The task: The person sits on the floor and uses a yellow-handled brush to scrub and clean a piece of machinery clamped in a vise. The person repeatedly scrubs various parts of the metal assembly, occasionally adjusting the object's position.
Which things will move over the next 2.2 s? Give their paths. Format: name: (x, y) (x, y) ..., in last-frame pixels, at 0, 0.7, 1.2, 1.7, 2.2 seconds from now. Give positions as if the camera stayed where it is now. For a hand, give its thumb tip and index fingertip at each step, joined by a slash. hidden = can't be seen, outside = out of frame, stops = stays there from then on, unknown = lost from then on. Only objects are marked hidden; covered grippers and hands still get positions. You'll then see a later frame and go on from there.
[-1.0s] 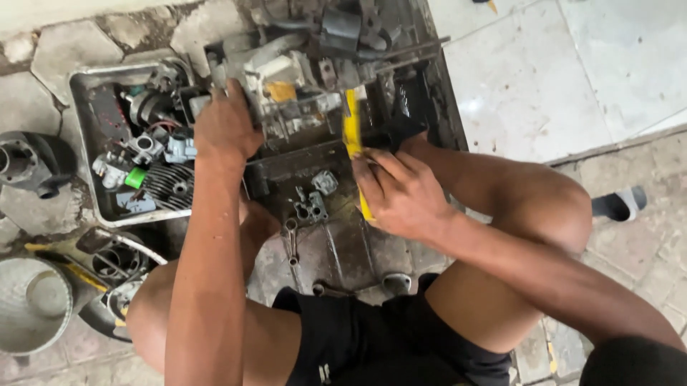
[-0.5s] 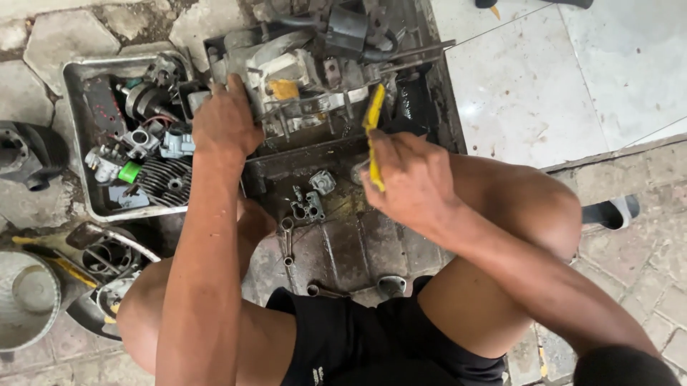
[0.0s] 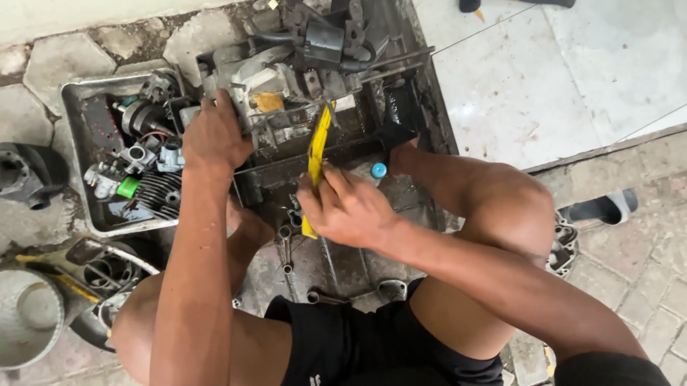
yellow-handled brush: (316, 166) (328, 172) (338, 149) (344, 130) (348, 134)
metal engine assembly: (297, 86) (294, 85) (285, 87) stops
right hand: (319, 182)/(316, 179) (316, 189)/(319, 189) (327, 174)/(327, 167) (321, 159)/(324, 163) (331, 163)/(332, 168)

